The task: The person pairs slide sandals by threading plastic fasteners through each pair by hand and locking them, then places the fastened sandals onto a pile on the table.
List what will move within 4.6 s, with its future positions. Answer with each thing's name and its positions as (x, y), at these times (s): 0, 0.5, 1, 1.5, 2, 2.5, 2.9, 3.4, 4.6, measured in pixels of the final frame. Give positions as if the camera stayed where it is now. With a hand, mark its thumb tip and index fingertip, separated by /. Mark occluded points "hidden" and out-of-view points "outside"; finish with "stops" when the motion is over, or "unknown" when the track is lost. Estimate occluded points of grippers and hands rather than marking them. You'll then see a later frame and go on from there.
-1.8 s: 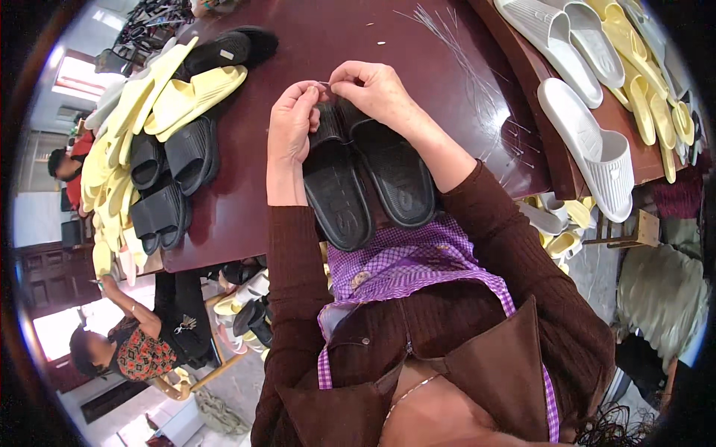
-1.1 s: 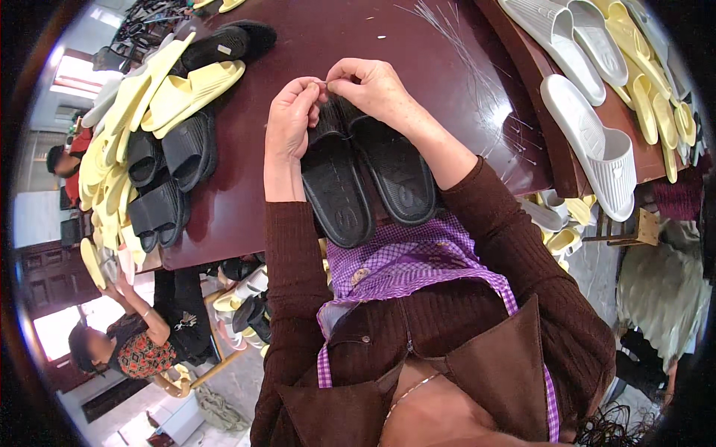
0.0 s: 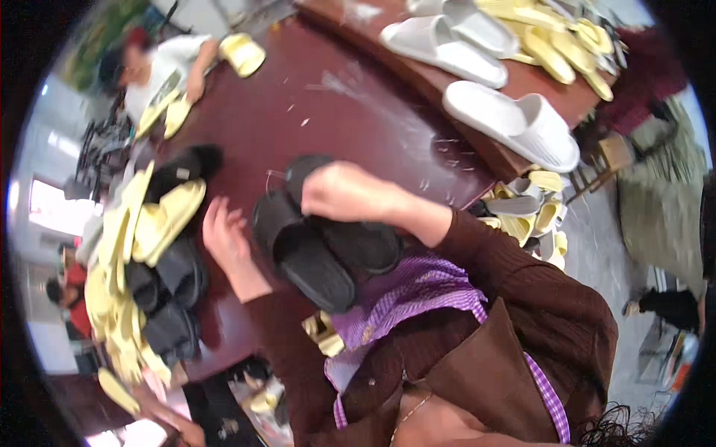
black slide sandal: (302, 251) (311, 235) (467, 24) (521, 65) (534, 66) (521, 78) stops
black slide sandal: (352, 229) (326, 169) outside (534, 27) (548, 36) (537, 40) stops
black slide sandal: (181, 268) (181, 268) (181, 268) (181, 268) (181, 268) (181, 268) (180, 273) (239, 335) (270, 295)
black slide sandal: hidden hidden hidden hidden hidden hidden hidden (241, 279) (335, 167)
thin clear plastic fastener: (272, 177) (250, 185) hidden hidden hidden hidden hidden hidden hidden
left hand: (222, 205)/(218, 198) (228, 218)/(228, 212) (227, 220)/(226, 214) (227, 220)/(226, 214) (224, 225)/(222, 219) (182, 299)/(188, 304) (191, 296)/(198, 295) (242, 378)/(242, 367) (229, 347)/(222, 336)
right hand: (308, 210)/(312, 200) (302, 202)/(307, 193) outside (545, 50)/(539, 33) (565, 66)/(559, 50) (465, 108)/(451, 94) (348, 234)/(336, 237) (343, 234)/(330, 230) (374, 100)/(369, 96)

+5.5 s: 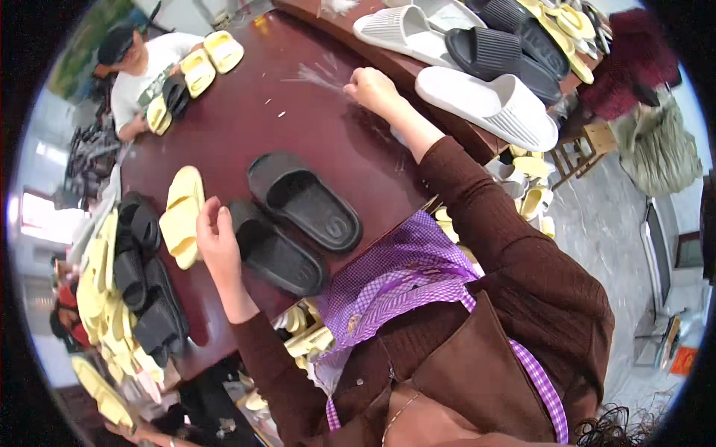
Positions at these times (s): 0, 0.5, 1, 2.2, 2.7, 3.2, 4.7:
thin clear plastic fastener: hidden hidden hidden hidden (269, 114) (228, 150) (324, 266)
left hand: (223, 210)/(215, 199) (283, 130)/(280, 92) (282, 260)/(279, 182) (232, 178)/(212, 130) (294, 134)/(295, 130) (241, 141)/(246, 139) (321, 294)/(325, 295)
right hand: (343, 93)/(349, 89) (345, 101)/(345, 101) (348, 106)/(349, 104) (356, 94)/(360, 92) (323, 108)/(324, 104) (333, 124)/(331, 121) (338, 229)/(330, 230)

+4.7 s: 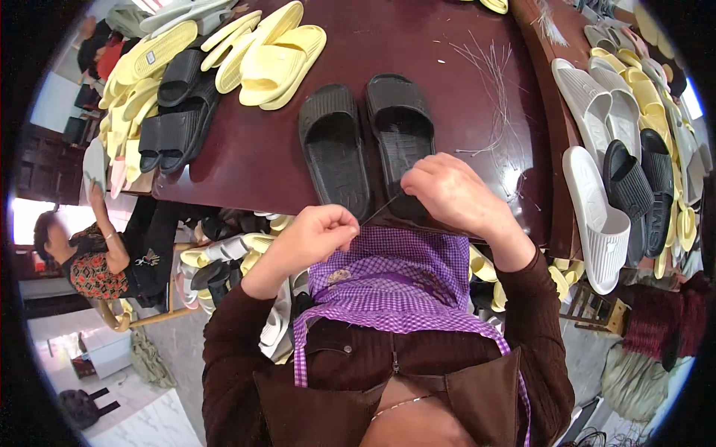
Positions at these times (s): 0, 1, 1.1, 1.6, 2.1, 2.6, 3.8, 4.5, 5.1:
thin clear plastic fastener: (380, 209) (403, 125) (403, 125) (408, 108) (377, 143) (389, 139) (368, 130) (366, 111) (389, 61)
left hand: (355, 228)/(356, 232) (387, 151)/(383, 152) (387, 151)/(382, 151) (390, 147)/(386, 147) (410, 167)/(407, 163) (380, 165)/(370, 163) (349, 132)/(349, 128) (346, 133)/(346, 121) (380, 76)/(382, 65)
right hand: (421, 191)/(416, 186) (435, 131)/(426, 122) (439, 130)/(430, 120) (422, 78)/(432, 84) (419, 75)/(424, 74) (426, 78)/(430, 76) (356, 62)/(355, 64) (356, 55)/(356, 59) (394, 62)/(392, 64)

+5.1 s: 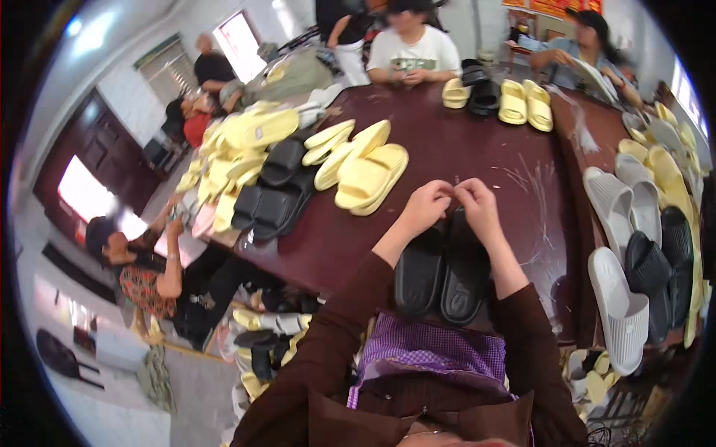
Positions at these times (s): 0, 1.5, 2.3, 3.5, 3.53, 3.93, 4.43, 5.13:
left hand: (446, 201)/(449, 191) (441, 192)/(442, 194) (448, 197)/(448, 199) (445, 195)/(445, 197) (446, 195)/(445, 197) (446, 199)/(446, 201) (441, 192)/(439, 183) (359, 281)/(452, 56)
right hand: (458, 189)/(456, 191) (455, 199)/(454, 195) (458, 199)/(456, 196) (457, 201)/(456, 198) (457, 201)/(456, 198) (457, 201)/(456, 199) (470, 193)/(469, 186) (515, 290)/(483, 288)

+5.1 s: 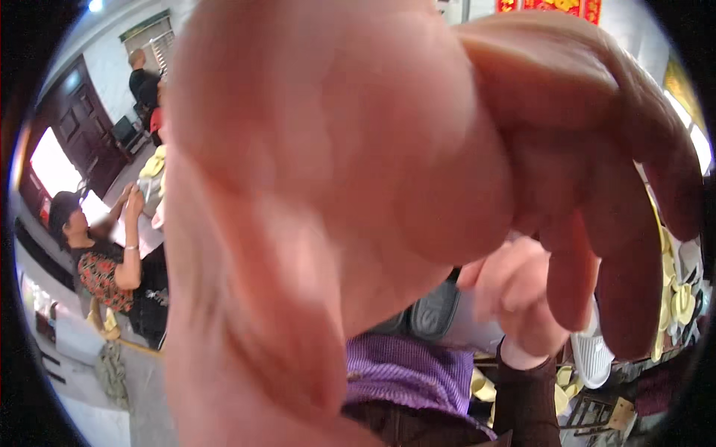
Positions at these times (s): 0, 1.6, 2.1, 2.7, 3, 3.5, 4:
black slide sandal: (386, 321) (386, 321) (546, 215) (566, 197) (649, 210) (630, 219) (621, 219)
black slide sandal: (435, 307) (435, 307) (518, 248) (584, 185) (669, 211) (648, 208) (648, 219)
light grey slide sandal: hidden hidden hidden hidden hidden (272, 218) (283, 243)
light grey slide sandal: hidden hidden hidden (338, 160) (338, 160) (338, 160) (332, 236)
left hand: (497, 326)/(542, 68) (356, 195)/outside (381, 101)/(409, 23) (313, 170)/(317, 130) (296, 222)/(290, 213) (286, 224)/(299, 230) (247, 250)/(248, 255)
right hand: (540, 309)/(498, 307) (484, 318)/(479, 310) (408, 253)/(426, 254) (577, 163)/(578, 166) (653, 206)/(657, 199) (654, 206)/(655, 201) (448, 202)/(445, 194)

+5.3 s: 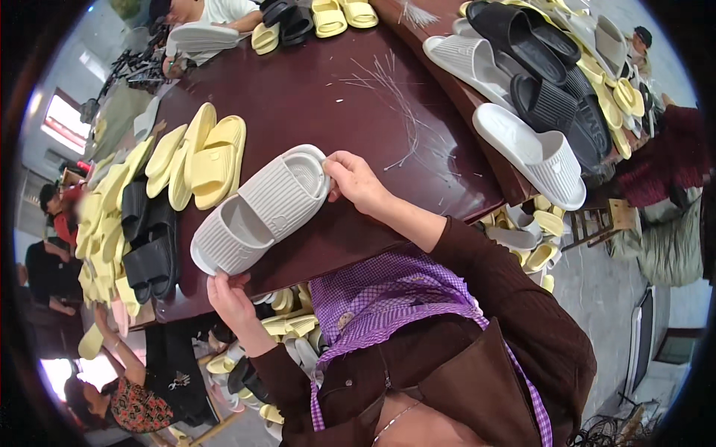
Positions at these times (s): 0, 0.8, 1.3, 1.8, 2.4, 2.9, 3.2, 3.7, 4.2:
light grey slide sandal: (236, 232) (274, 209) stops
light grey slide sandal: (284, 190) (321, 186) stops
thin clear plastic fastener: hidden hidden hidden hidden hidden hidden (376, 75) (285, 107) (296, 176)
left hand: (217, 269)/(218, 260) (216, 177)/(213, 171) (237, 241)/(231, 232) (239, 249)/(230, 240) (259, 244)/(252, 234) (263, 247)/(254, 235) (268, 238)/(259, 227) (317, 158)/(320, 141) (296, 199)/(302, 190)
right hand: (325, 161)/(321, 168) (320, 84)/(322, 80) (391, 77)/(396, 77) (376, 94)/(382, 93) (381, 100)/(385, 99) (377, 90)/(382, 88) (379, 73)/(378, 70) (321, 114)/(310, 95) (342, 170)/(335, 157)

